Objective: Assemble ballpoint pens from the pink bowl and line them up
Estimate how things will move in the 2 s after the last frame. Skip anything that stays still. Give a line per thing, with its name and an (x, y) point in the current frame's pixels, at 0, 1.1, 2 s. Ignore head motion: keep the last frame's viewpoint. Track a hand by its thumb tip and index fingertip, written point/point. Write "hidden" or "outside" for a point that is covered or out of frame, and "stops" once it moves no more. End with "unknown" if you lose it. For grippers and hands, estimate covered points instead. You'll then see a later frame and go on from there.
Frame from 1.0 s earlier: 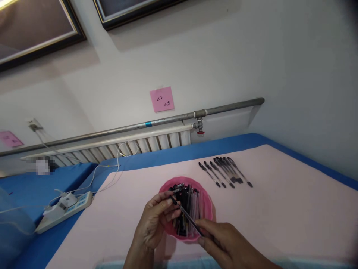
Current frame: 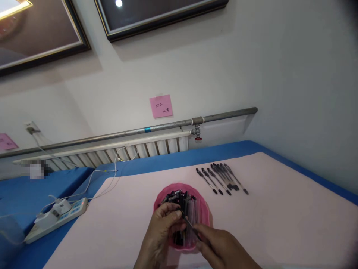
clear ballpoint pen with black end: (193, 229) (201, 223) (231, 252)
black pen grip tip: (181, 213) (191, 212) (215, 224)
left hand: (183, 209)/(178, 205) (198, 216)/(193, 214) (145, 240)/(145, 235)
right hand: (196, 240)/(190, 239) (199, 231)/(199, 242) (225, 241)/(218, 242)

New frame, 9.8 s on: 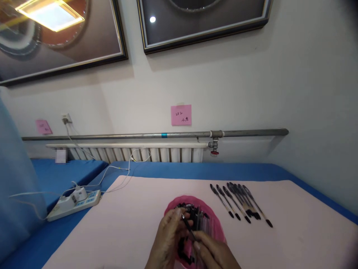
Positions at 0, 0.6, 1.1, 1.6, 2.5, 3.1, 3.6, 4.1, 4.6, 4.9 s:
clear ballpoint pen with black end: (191, 233) (194, 238) (196, 239) (209, 241) (211, 226) (193, 232) (193, 232) (205, 219) (220, 204) (220, 199)
black pen grip tip: (185, 220) (186, 224) (186, 223) (196, 226) (201, 216) (183, 221) hidden hidden hidden hidden
clear and black pen cap: hidden hidden hidden hidden (176, 212) (175, 205) (177, 206) (192, 207) (214, 194) (214, 192)
left hand: (181, 210)/(185, 214) (186, 215)/(187, 218) (183, 214)/(187, 215) (175, 209)/(178, 209) (175, 214)/(178, 209) (176, 208)/(176, 207) (179, 211)/(179, 208) (189, 216)/(190, 215) (192, 220)/(191, 219) (193, 222)/(191, 221)
right hand: (194, 240)/(186, 243) (195, 242)/(189, 249) (195, 240)/(196, 256) (201, 233)/(199, 245) (204, 226)/(199, 229) (196, 243)/(192, 251) (196, 242)/(193, 249) (207, 223)/(209, 226) (228, 217)/(220, 214) (226, 213)/(220, 210)

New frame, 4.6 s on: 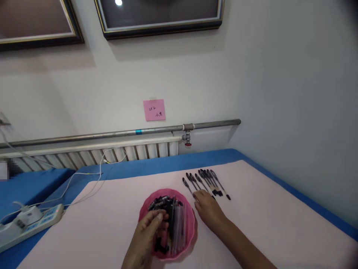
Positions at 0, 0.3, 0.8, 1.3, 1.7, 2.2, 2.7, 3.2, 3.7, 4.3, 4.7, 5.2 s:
clear ballpoint pen with black end: (190, 190) (190, 185) (196, 182) (197, 186) (198, 183) stops
clear and black pen cap: (185, 182) (186, 180) (192, 177) (191, 179) (192, 177) stops
thin black ink refill: hidden hidden hidden hidden hidden hidden hidden hidden (161, 231) (157, 229) (144, 208) (142, 209)
clear pen barrel: hidden hidden hidden hidden hidden hidden hidden (175, 220) (172, 218) (171, 215) (178, 205) (175, 206)
left hand: (164, 211)/(164, 211) (165, 213)/(165, 213) (166, 215)/(166, 214) (165, 216)/(165, 216) (166, 216)/(167, 216) (151, 209)/(152, 209) (167, 227)/(171, 219) (163, 224)/(164, 214) (162, 223)/(163, 214) (162, 219)/(158, 209) (150, 207)/(147, 208) (149, 207)/(146, 206)
right hand: (198, 200)/(192, 198) (196, 196)/(192, 195) (198, 193)/(198, 189) (207, 190)/(202, 190) (202, 190)/(201, 190) (200, 188)/(197, 193) (190, 192)/(186, 196) (185, 224)/(172, 228) (183, 226)/(170, 230) (177, 224)/(172, 234) (178, 206)/(178, 204) (178, 203)/(180, 201)

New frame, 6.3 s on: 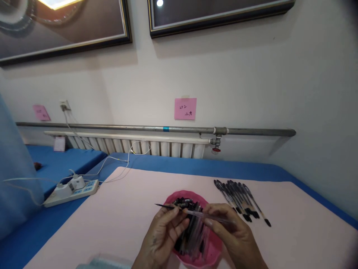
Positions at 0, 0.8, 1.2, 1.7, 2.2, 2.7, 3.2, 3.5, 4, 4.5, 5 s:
thin black ink refill: (171, 208) (188, 213) (156, 197) (156, 194) (158, 196) (163, 201) stops
clear pen barrel: (208, 217) (192, 217) (158, 199) (159, 197) (160, 198) (165, 204) (166, 204) (167, 202) (167, 203) stops
small black pen end plug: hidden hidden hidden hidden (167, 229) (177, 224) (178, 224) (180, 221) (184, 219) stops
left hand: (180, 208)/(176, 206) (188, 213)/(190, 211) (154, 192)/(156, 191) (153, 191)/(156, 187) (154, 191)/(158, 189) (161, 194)/(165, 193) (164, 194)/(166, 194) (171, 199)/(166, 196) (172, 199)/(166, 200) stops
right hand: (207, 217)/(208, 217) (198, 221)/(194, 224) (186, 238)/(177, 242) (172, 234)/(172, 245) (171, 232)/(168, 240) (181, 225)/(179, 231) (182, 224)/(180, 232) (185, 221)/(182, 227) (185, 218)/(182, 220) (184, 219)/(182, 218) (186, 218)/(182, 221)

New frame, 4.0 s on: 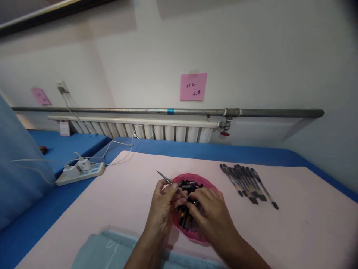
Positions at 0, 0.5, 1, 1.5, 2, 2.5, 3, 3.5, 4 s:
thin black ink refill: (170, 183) (170, 183) (171, 184) (171, 185) (171, 185) (171, 184) (171, 184) (171, 184) (184, 187)
clear pen barrel: (173, 185) (173, 185) (174, 186) (174, 186) (173, 186) (173, 187) (173, 187) (174, 186) (186, 190)
left hand: (178, 182)/(171, 182) (178, 181)/(171, 183) (178, 182)/(171, 184) (179, 183)/(172, 184) (178, 183)/(172, 185) (179, 183)/(172, 184) (179, 183)/(173, 186) (181, 184)/(176, 185) (183, 187)/(183, 188)
right hand: (191, 199)/(188, 202) (191, 200)/(188, 199) (192, 200)/(188, 203) (192, 199)/(190, 205) (191, 201)/(190, 205) (192, 201)/(191, 208) stops

